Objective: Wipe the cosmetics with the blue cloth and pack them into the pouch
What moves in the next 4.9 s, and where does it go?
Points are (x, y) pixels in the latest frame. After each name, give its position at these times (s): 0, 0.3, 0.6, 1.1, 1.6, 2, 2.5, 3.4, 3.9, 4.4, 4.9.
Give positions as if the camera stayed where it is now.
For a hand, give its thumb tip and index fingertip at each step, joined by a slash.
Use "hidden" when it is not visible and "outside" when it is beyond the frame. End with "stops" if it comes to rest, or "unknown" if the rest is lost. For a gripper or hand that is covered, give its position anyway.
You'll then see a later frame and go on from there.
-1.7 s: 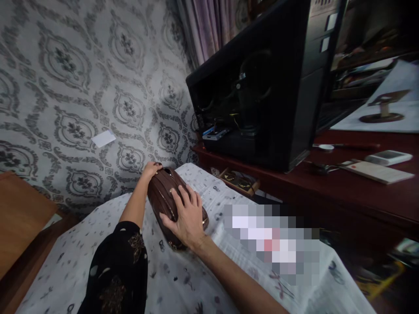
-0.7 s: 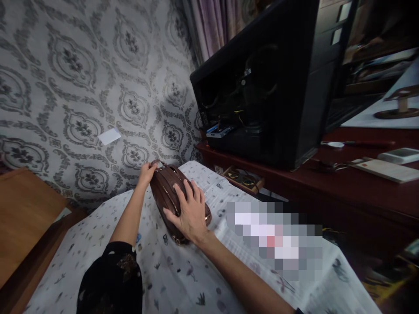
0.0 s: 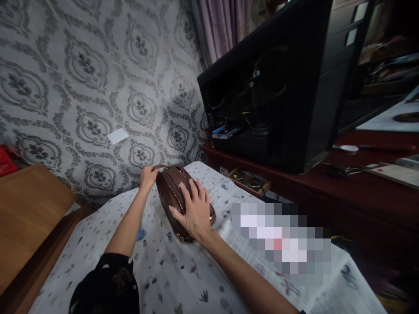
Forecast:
left hand: (160, 168)/(158, 173) (162, 167)/(162, 169) (174, 164)/(171, 166) (173, 161)/(170, 166) (171, 163)/(170, 165) (164, 172)/(162, 173) (160, 172)/(161, 175) (160, 171)/(163, 176) (169, 169)/(168, 163) (174, 166)/(175, 170) (176, 166)/(176, 168)

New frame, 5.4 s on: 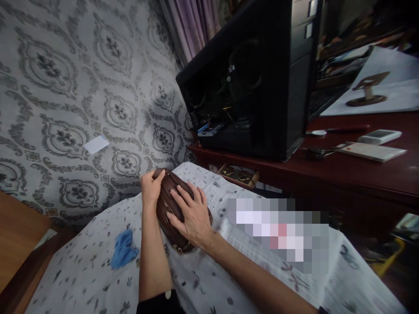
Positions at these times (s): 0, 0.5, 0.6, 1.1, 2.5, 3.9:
left hand: (165, 171)/(165, 175) (151, 180)/(151, 180) (149, 179)/(149, 185) (150, 180)/(151, 185) (167, 176)/(167, 175) (154, 185)/(155, 186)
right hand: (169, 212)/(170, 192) (170, 210)/(171, 191) (170, 210)/(171, 191) (170, 210)/(171, 191) (174, 210)/(179, 191) (178, 208)/(182, 191)

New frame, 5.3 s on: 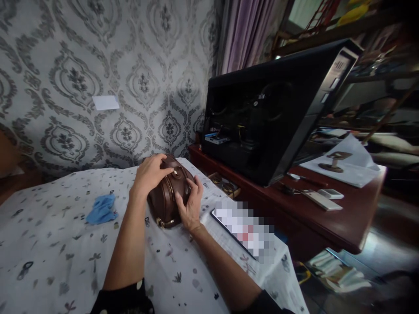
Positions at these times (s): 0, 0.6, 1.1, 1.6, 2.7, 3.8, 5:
left hand: (171, 168)/(169, 159) (163, 161)/(162, 168) (179, 166)/(178, 162) (182, 160)/(179, 165) (165, 165)/(163, 172) (187, 162)/(184, 168) (172, 172)/(168, 179)
right hand: (178, 192)/(186, 179) (174, 193)/(185, 179) (184, 189)/(192, 177) (181, 189)/(195, 176) (174, 191)/(194, 174) (187, 185)/(193, 177) (177, 188)/(194, 176)

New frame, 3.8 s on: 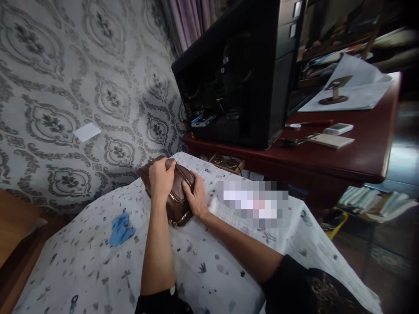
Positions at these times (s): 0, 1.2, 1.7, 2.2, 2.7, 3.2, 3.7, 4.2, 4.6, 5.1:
left hand: (174, 161)/(174, 167) (162, 176)/(161, 184) (178, 166)/(176, 167) (181, 165)/(180, 170) (159, 178)/(159, 184) (164, 185)/(163, 193) (178, 179)/(177, 168) (181, 169)/(181, 168) (175, 179)/(175, 171) (163, 189)/(166, 189)
right hand: (184, 182)/(189, 171) (175, 188)/(189, 170) (184, 189)/(192, 177) (183, 189)/(191, 177) (176, 195)/(191, 176) (177, 195)/(191, 176) (187, 189)/(190, 177) (186, 189)/(189, 178) (184, 188)/(190, 178) (178, 195)/(190, 176)

